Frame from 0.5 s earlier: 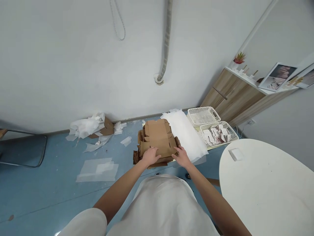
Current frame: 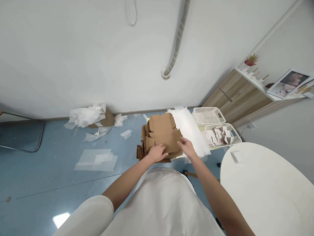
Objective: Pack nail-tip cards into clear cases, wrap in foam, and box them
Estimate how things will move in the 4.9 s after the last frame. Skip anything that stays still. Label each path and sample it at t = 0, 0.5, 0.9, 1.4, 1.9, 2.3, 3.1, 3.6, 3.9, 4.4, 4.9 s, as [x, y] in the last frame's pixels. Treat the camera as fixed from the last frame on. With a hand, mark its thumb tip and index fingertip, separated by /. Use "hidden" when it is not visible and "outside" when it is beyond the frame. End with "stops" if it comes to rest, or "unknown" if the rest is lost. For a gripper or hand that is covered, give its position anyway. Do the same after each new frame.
brown folding cardboard box: [164, 135] [165, 134] [170, 137] [189, 144] [238, 170] [258, 205] [263, 213] [263, 214] [257, 211] [257, 210] [256, 207]
left hand: [168, 154]/[165, 151] [167, 147]/[166, 150] [168, 152]/[169, 153] [190, 161]/[190, 162] [225, 168]/[218, 151] [244, 193]/[242, 188] [244, 195]/[244, 186] [241, 211]/[250, 211] [239, 202]/[241, 208] [246, 202]/[257, 205] [243, 204]/[264, 204]
right hand: [178, 142]/[179, 137] [175, 154]/[175, 151] [189, 147]/[187, 144] [212, 158]/[208, 150] [278, 208]/[272, 194] outside outside outside [287, 232]/[287, 233] [287, 233]/[279, 228] [288, 235]/[280, 229]

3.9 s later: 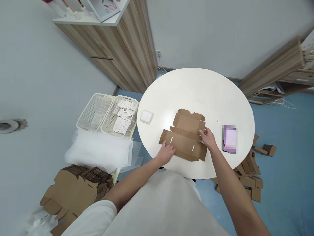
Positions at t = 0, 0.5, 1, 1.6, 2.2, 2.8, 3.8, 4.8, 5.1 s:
brown folding cardboard box: [185, 136] [185, 135] [184, 135] [182, 136] [179, 137] [178, 137] [178, 139] [183, 141] [182, 142]
left hand: [170, 152]/[175, 152] [172, 147]/[178, 138] [173, 148]/[181, 131] [171, 154]/[171, 132] [161, 144]/[162, 141] [164, 144]/[164, 142] [169, 155]/[169, 134] [173, 159]/[173, 139] [171, 158]/[169, 143]
right hand: [200, 131]/[204, 127] [202, 130]/[199, 131] [200, 134]/[199, 133] [187, 155]/[188, 137] [182, 156]/[185, 138] [179, 157]/[183, 137] [185, 154]/[194, 139] [192, 155]/[192, 153] [191, 156]/[193, 154]

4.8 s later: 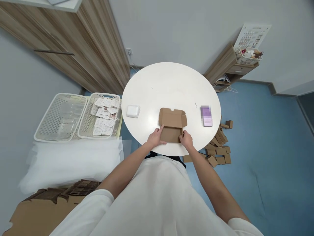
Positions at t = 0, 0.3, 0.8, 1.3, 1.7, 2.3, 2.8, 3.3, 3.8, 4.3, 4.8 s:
white foam-wrapped case: [133, 111] [133, 111] [133, 111] [133, 111] [133, 111] [134, 113] [141, 113] [175, 124] [173, 130] [173, 131] [171, 130]
brown folding cardboard box: [172, 127] [172, 128] [176, 123] [178, 118] stops
left hand: [167, 144]/[163, 127] [166, 143]/[160, 131] [170, 135]/[166, 129] [175, 131]/[170, 125] [165, 130]/[159, 126] [130, 114]/[126, 109] [136, 116]/[134, 110] [174, 127]/[171, 120] [175, 132]/[174, 126] [176, 130]/[175, 125] [165, 109]/[160, 109]
right hand: [182, 136]/[181, 135] [181, 137]/[182, 136] [188, 134]/[185, 132] [190, 130]/[187, 128] [191, 131]/[192, 126] [139, 114]/[142, 113] [143, 116]/[145, 112] [181, 126]/[181, 124] [181, 130]/[180, 126] [182, 128]/[180, 125] [192, 110]/[188, 111]

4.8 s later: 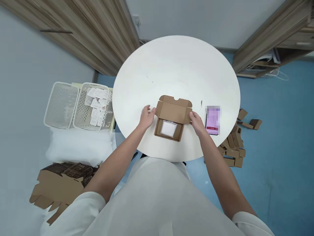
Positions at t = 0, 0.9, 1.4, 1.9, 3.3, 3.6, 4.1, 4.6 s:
brown folding cardboard box: [172, 119] [163, 134] [162, 138] [162, 138] [160, 145] [159, 145] [159, 145] [161, 140]
left hand: [154, 109]/[152, 107] [138, 122]/[153, 123] [143, 131]/[151, 131] [150, 141]/[148, 130] [148, 143]/[150, 135] [147, 143]/[149, 133] [145, 143]/[148, 135] [146, 145]/[149, 136]
right hand: [191, 114]/[188, 112] [181, 139]/[177, 133] [184, 142]/[174, 138] [173, 150]/[175, 146] [171, 150]/[170, 149] [170, 150]/[169, 154] [169, 155]/[173, 144] [169, 155]/[174, 143]

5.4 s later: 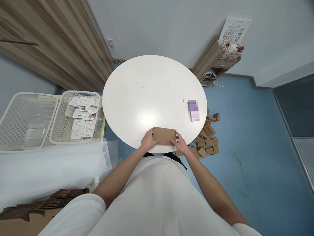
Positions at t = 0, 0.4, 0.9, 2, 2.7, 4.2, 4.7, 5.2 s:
brown folding cardboard box: [164, 136] [183, 139] [233, 140] hidden hidden hidden hidden hidden
white card of colored nail tips: hidden hidden hidden hidden hidden [77, 125] [68, 126] [77, 141]
left hand: [159, 140]/[154, 129] [181, 137]/[174, 130] [230, 140]/[223, 133] [170, 143]/[167, 137] [87, 167]/[85, 160] [80, 129]/[75, 126] [65, 129]/[65, 127] [70, 152]/[62, 148]
right hand: [172, 141]/[176, 132] [191, 143]/[193, 136] [239, 149]/[238, 147] [188, 138]/[184, 134] [107, 156]/[110, 150] [79, 130]/[82, 124] [68, 134]/[68, 125] [79, 144]/[87, 141]

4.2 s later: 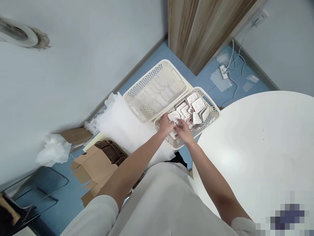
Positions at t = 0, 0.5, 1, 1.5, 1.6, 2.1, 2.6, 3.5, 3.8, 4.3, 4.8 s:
white card of colored nail tips: [174, 117] [177, 126] [194, 177] outside outside outside outside [233, 187] [212, 170] [215, 173] [212, 157]
left hand: [173, 122]/[170, 114] [173, 127]/[173, 123] [182, 186]/[178, 174] outside/[228, 232] outside outside outside [227, 194]/[233, 179] [206, 172]/[211, 163] [202, 180]/[212, 174] [201, 166]/[209, 157]
right hand: [175, 128]/[177, 119] [174, 136]/[177, 125] [196, 193]/[197, 185] outside outside outside outside [232, 196]/[243, 185] [211, 177]/[218, 167] [207, 188]/[214, 177] [204, 172]/[211, 161]

